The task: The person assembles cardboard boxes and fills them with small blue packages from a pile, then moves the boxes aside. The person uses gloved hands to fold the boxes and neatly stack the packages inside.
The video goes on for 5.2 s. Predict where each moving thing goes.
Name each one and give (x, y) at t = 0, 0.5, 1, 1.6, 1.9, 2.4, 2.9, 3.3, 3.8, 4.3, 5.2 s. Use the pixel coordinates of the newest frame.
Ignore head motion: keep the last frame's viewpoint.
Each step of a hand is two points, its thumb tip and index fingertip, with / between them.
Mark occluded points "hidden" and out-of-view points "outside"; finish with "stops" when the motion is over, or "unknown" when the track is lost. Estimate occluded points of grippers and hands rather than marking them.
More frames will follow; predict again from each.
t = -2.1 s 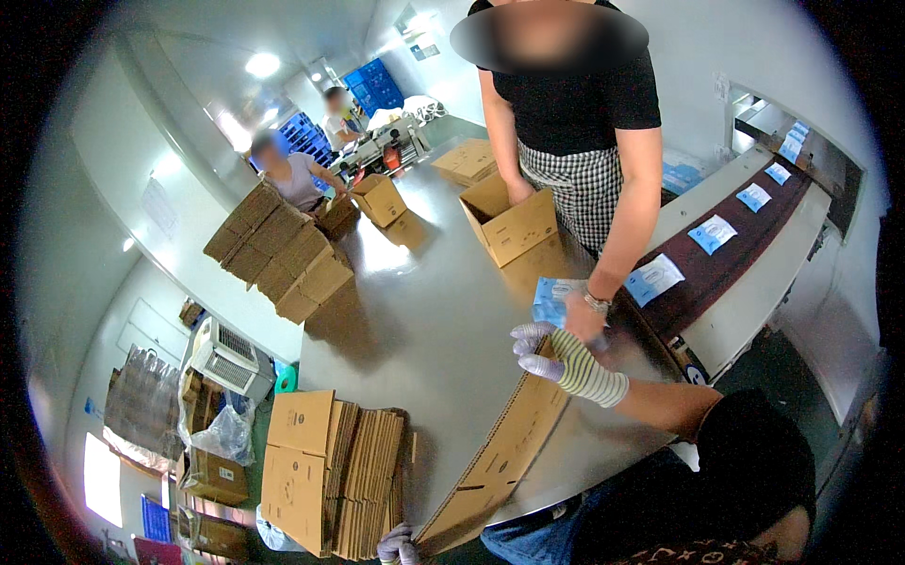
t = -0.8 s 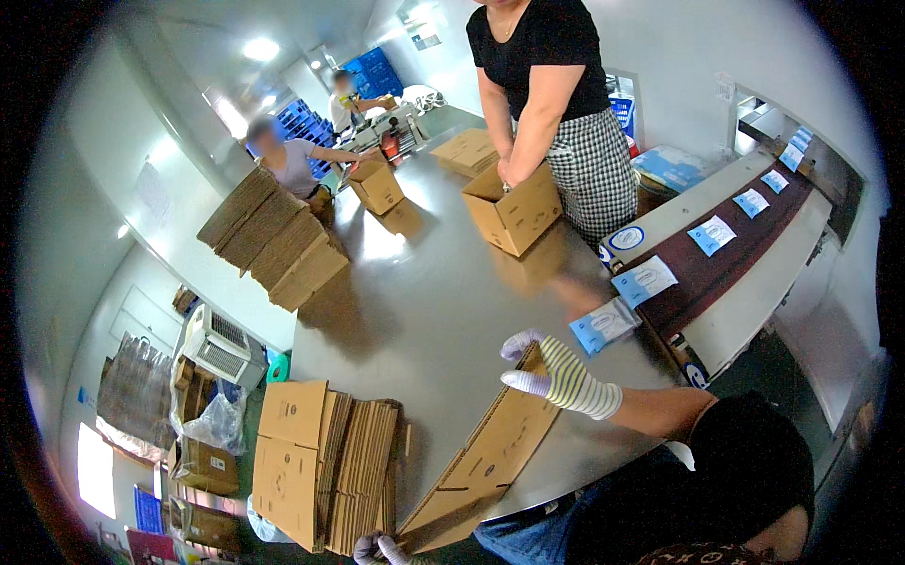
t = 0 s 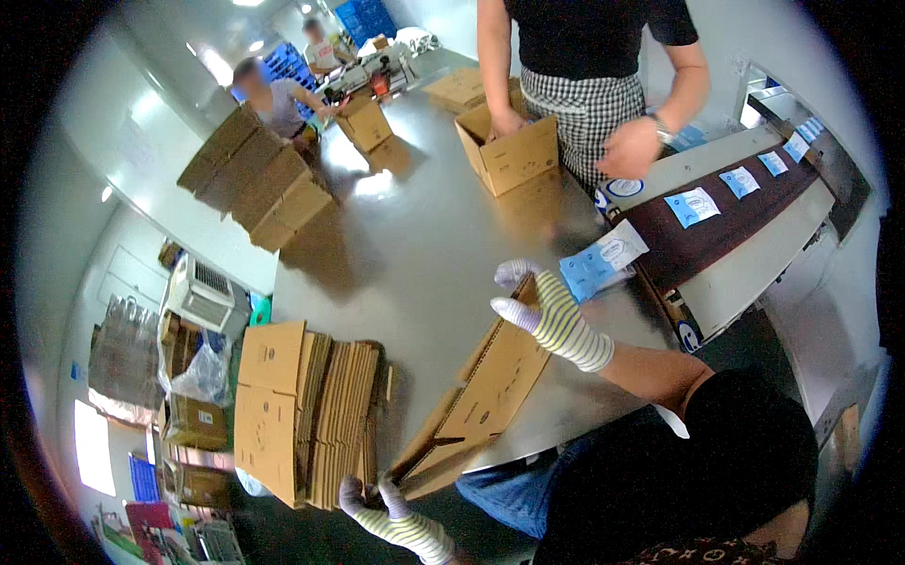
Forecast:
brown cardboard box: (474, 395) (451, 411) (451, 426) (424, 412) (445, 386) (476, 408) (447, 391) (449, 395) (447, 395) (442, 400) (475, 400)
bunch of blue and white packages: hidden hidden hidden (638, 252) (638, 252) (638, 252) (638, 252) (638, 252) (638, 252) (630, 270) (495, 426)
left hand: (383, 482)/(349, 478) (441, 441)/(438, 430) (442, 444)/(435, 442) (391, 466)/(410, 468) (480, 439)/(458, 423) (462, 486)/(411, 471) (503, 444)/(481, 456) (492, 448)/(464, 455) (492, 441)/(466, 457) (484, 443)/(461, 458) (562, 451)/(551, 452)
right hand: (497, 307)/(502, 283) (499, 348)/(473, 327) (456, 397)/(474, 369) (480, 339)/(479, 283) (469, 387)/(471, 322) (531, 434)/(521, 388) (518, 432)/(503, 402) (571, 324)/(566, 311) (629, 217)/(628, 209) (629, 286)/(612, 271) (506, 427)/(469, 402)

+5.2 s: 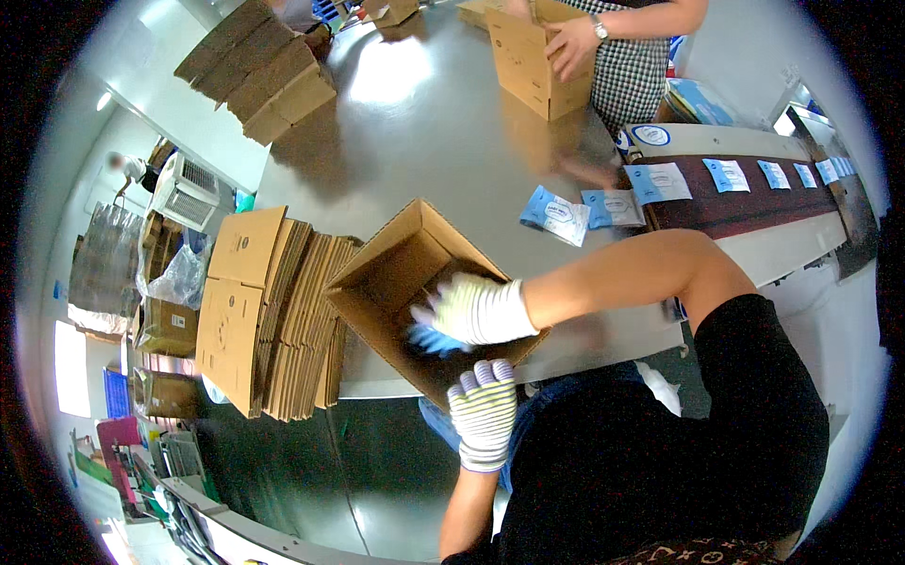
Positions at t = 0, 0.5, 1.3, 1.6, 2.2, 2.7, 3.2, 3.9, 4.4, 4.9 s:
brown cardboard box: (428, 304) (527, 217) (573, 181) (554, 184) (527, 172) (437, 194) (399, 226) (630, 140) (629, 125) (606, 96)
bunch of blue and white packages: (441, 332) (472, 324) stops
bunch of blue and white packages: (612, 209) (612, 209) (612, 209) (612, 209) (607, 246) (409, 288) (432, 312) (450, 293) stops
bunch of blue and white packages: hidden hidden hidden hidden hidden (613, 204) (613, 204) (613, 204) (610, 209) (566, 223)
left hand: (502, 373)/(491, 371) (479, 371)/(468, 374) (475, 361)/(465, 372) (477, 363)/(465, 371) (480, 362)/(466, 370) (484, 370)/(473, 369) (496, 379)/(484, 380) (485, 369)/(474, 360) (489, 370)/(477, 357) (492, 365)/(478, 351)
right hand: (454, 337)/(423, 306) (497, 325)/(484, 279) (607, 188)/(607, 170) (613, 176)/(610, 161) (615, 262)/(612, 238) (445, 314)/(411, 246) (436, 329)/(399, 271) (537, 329)/(532, 301) (611, 205)/(605, 192) (551, 230)/(548, 236)

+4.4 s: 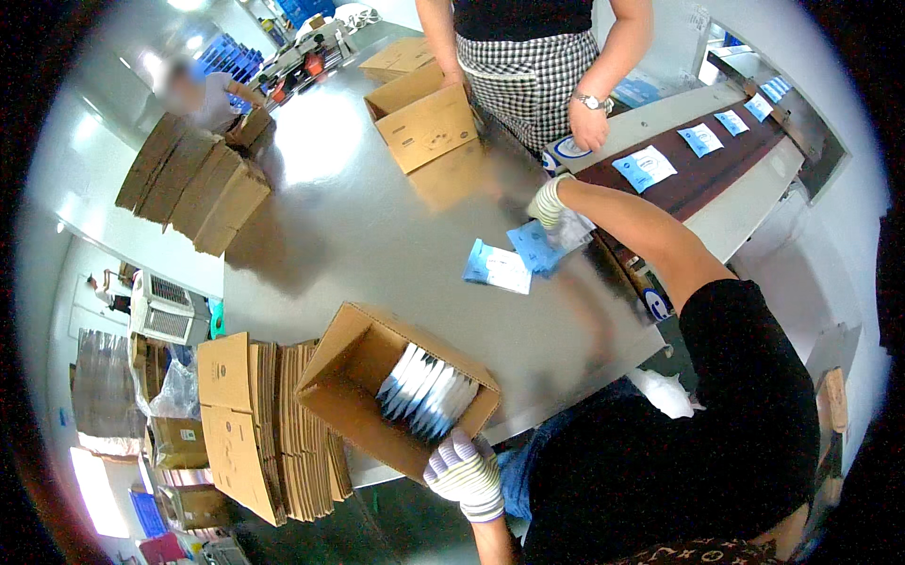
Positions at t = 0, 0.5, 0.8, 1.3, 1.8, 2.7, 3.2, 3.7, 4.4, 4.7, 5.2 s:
brown cardboard box: (396, 391) (394, 387) (397, 395) (394, 384) (397, 388) (414, 373) (271, 125) stops
brown cardboard box: (232, 421) (232, 421) (232, 421) (232, 421) (232, 421) (232, 421) (232, 421) (232, 421) (232, 429) (238, 421) (413, 371)
bunch of blue and white packages: (549, 240) (506, 276) (459, 301) (406, 278) (382, 386) (415, 347) hidden hidden hidden hidden hidden
left hand: (471, 437)/(455, 432) (472, 433)/(455, 427) (474, 431)/(458, 426) (474, 431)/(464, 429) (475, 441)/(466, 438) (456, 467)/(431, 458) (430, 477)/(408, 471) (306, 503)/(267, 502) (293, 513)/(276, 496) (301, 544)/(280, 535) (355, 564)/(344, 547)
right hand: (548, 236)/(539, 224) (493, 289)/(496, 290) (462, 316)/(453, 271) (435, 318)/(415, 261) (403, 394)/(384, 366) (469, 425)/(466, 416) (426, 386)/(403, 357) (469, 402)/(451, 379) (285, 250)/(298, 178) (161, 210)/(170, 159) (444, 255)/(437, 207)

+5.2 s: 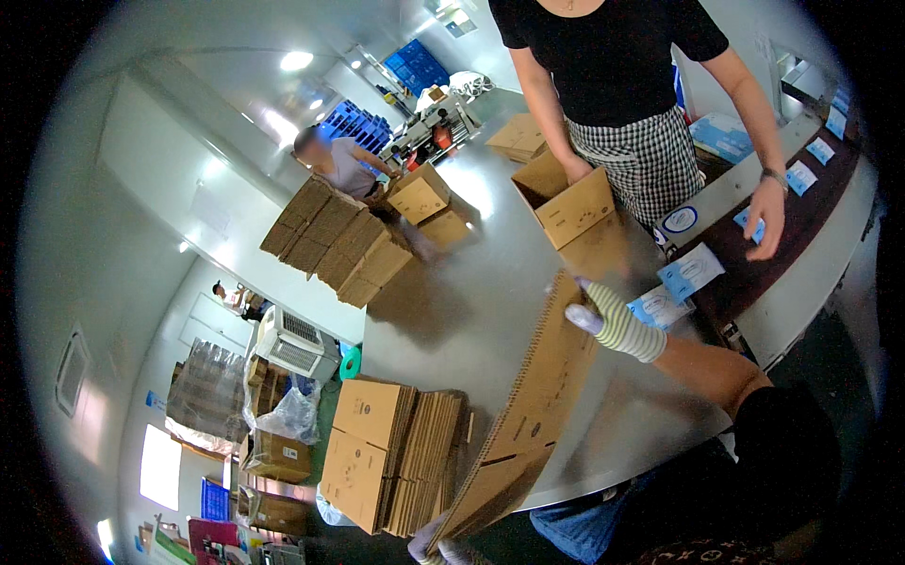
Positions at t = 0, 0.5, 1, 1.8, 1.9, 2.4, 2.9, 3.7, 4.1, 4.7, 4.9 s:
brown cardboard box: (530, 412) (556, 438) (553, 448) (545, 452) (546, 453) (544, 450) (533, 454) (515, 446) (514, 446) (536, 443) (535, 445)
left hand: (436, 544)/(433, 532) (458, 522)/(463, 525) (452, 529)/(449, 526) (453, 520)/(430, 522) (456, 520)/(432, 522) (460, 517)/(436, 519) (452, 515)/(432, 517) (467, 488)/(456, 473) (519, 447)/(516, 436) (513, 452)/(510, 439) (548, 448)/(537, 444)
right hand: (561, 321)/(559, 284) (579, 346)/(578, 314) (585, 359)/(587, 316) (573, 386)/(576, 334) (573, 385)/(577, 334) (573, 378)/(579, 335) (566, 394)/(568, 350) (552, 392)/(546, 366) (551, 413)/(570, 391) (518, 417)/(515, 401) (524, 419)/(522, 403)

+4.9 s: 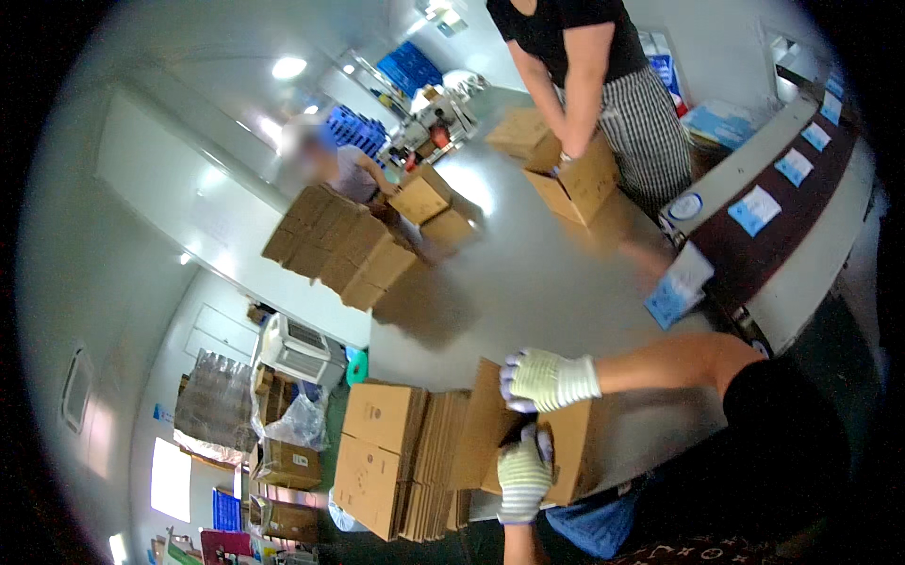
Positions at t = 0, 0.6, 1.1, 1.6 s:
brown cardboard box: (526, 431) (538, 411) (537, 430) (507, 437)
left hand: (541, 434)/(531, 431) (576, 458)/(558, 446) (540, 500)/(505, 492) (563, 466)/(528, 488)
right hand: (517, 408)/(515, 393) (543, 435)/(550, 389) (530, 434)/(542, 409) (643, 481)/(623, 459)

